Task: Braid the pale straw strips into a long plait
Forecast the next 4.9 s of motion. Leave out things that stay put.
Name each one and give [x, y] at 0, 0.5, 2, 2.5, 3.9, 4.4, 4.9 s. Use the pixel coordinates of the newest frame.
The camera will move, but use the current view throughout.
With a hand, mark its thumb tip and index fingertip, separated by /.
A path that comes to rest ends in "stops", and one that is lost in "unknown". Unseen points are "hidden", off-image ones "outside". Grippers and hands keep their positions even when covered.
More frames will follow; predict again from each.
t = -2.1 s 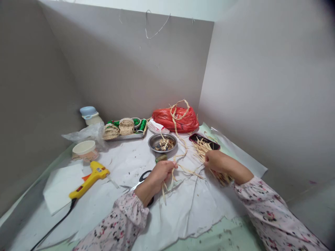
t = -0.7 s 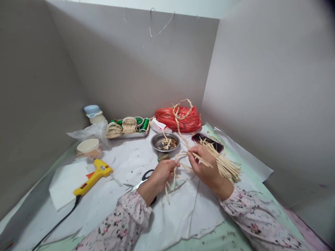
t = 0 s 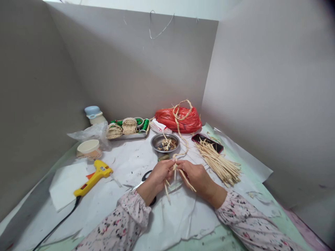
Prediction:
pale straw strip: [185, 178] [186, 180] [175, 194] [176, 195] [175, 196] hidden hidden
left hand: [179, 159]/[175, 166] [179, 159]/[175, 167] [180, 165]/[179, 169] [182, 167]/[183, 172] [178, 164]/[181, 171] [178, 164]/[180, 171] [183, 170]/[183, 172]
right hand: [181, 171]/[176, 170] [180, 173]/[176, 172] [184, 164]/[181, 167] [182, 165]/[183, 171] [182, 164]/[182, 167] [183, 162]/[183, 166] [183, 160]/[184, 164]

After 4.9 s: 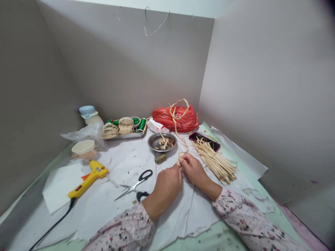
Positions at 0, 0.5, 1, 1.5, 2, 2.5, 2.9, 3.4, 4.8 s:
left hand: [180, 169]/[180, 171] [183, 172]/[182, 175] [172, 156]/[172, 167] [181, 160]/[180, 170] [182, 162]/[178, 171] [178, 162]/[173, 170] [177, 161]/[171, 168] [178, 160]/[177, 166] [178, 160]/[177, 169]
right hand: [180, 159]/[180, 163] [182, 156]/[182, 161] [188, 154]/[189, 158] [178, 162]/[182, 167] [178, 163]/[178, 166] [179, 163]/[180, 170] [175, 173]/[175, 174] [185, 154]/[182, 162] [184, 155]/[177, 167]

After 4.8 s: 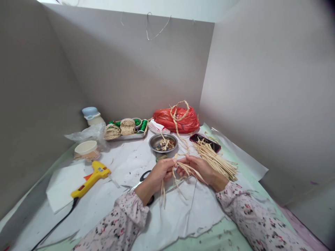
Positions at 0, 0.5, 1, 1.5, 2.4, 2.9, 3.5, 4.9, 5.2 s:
left hand: [179, 160]/[178, 170] [184, 165]/[181, 175] [179, 167]/[179, 174] [174, 164]/[176, 169] [184, 174]/[184, 181] [175, 159]/[174, 161] [181, 162]/[178, 169] [178, 163]/[172, 171] [177, 160]/[175, 169]
right hand: [185, 156]/[178, 168] [179, 168]/[179, 171] [178, 167]/[180, 169] [180, 164]/[182, 167] [183, 159]/[184, 162] [181, 161]/[183, 165] [180, 164]/[183, 169] [175, 175]/[177, 178] [177, 173]/[180, 179]

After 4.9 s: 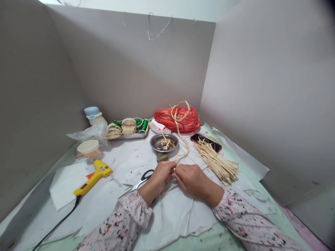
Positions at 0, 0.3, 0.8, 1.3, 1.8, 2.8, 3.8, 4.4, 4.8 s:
left hand: [179, 162]/[173, 170] [178, 159]/[176, 168] [183, 161]/[183, 173] [178, 167]/[179, 172] [177, 163]/[177, 171] [181, 164]/[181, 174] [184, 162]/[182, 171] [177, 163]/[176, 170] [179, 161]/[173, 167]
right hand: [176, 174]/[178, 177] [178, 172]/[181, 178] [178, 162]/[179, 170] [180, 164]/[180, 169] [182, 162]/[182, 167] [186, 155]/[189, 160] [180, 162]/[181, 167] [179, 163]/[181, 170] [177, 173]/[176, 174]

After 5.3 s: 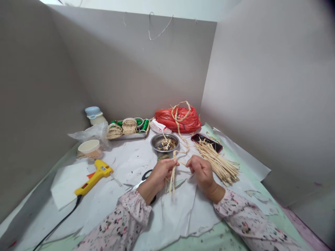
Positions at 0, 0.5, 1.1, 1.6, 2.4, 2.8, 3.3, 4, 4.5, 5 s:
pale straw strip: hidden hidden [202, 153] [197, 144] [180, 170] [178, 180] [179, 183] hidden hidden hidden
right hand: [192, 161]/[188, 170] [196, 150]/[194, 151] [206, 158]/[207, 162] [195, 146]/[192, 147] [181, 173]/[176, 172] [184, 168]/[178, 163] [182, 164]/[180, 165] [184, 162]/[179, 164] [181, 165]/[179, 167] [181, 165]/[179, 169]

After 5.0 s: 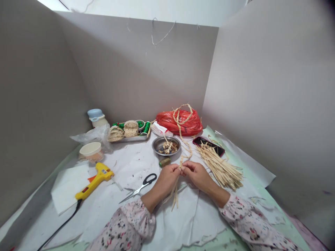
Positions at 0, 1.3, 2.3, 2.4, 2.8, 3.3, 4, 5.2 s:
left hand: [182, 169]/[184, 176] [186, 177]/[185, 184] [179, 163]/[179, 161] [183, 165]/[185, 168] [187, 168]/[185, 178] [182, 169]/[181, 176] [182, 168]/[175, 174] [180, 166]/[181, 170]
right hand: [183, 169]/[181, 174] [186, 162]/[184, 167] [184, 163]/[186, 168] [184, 164]/[185, 169] [184, 168]/[184, 172] [184, 167]/[185, 174] [186, 179]/[181, 178] [206, 162]/[208, 166]

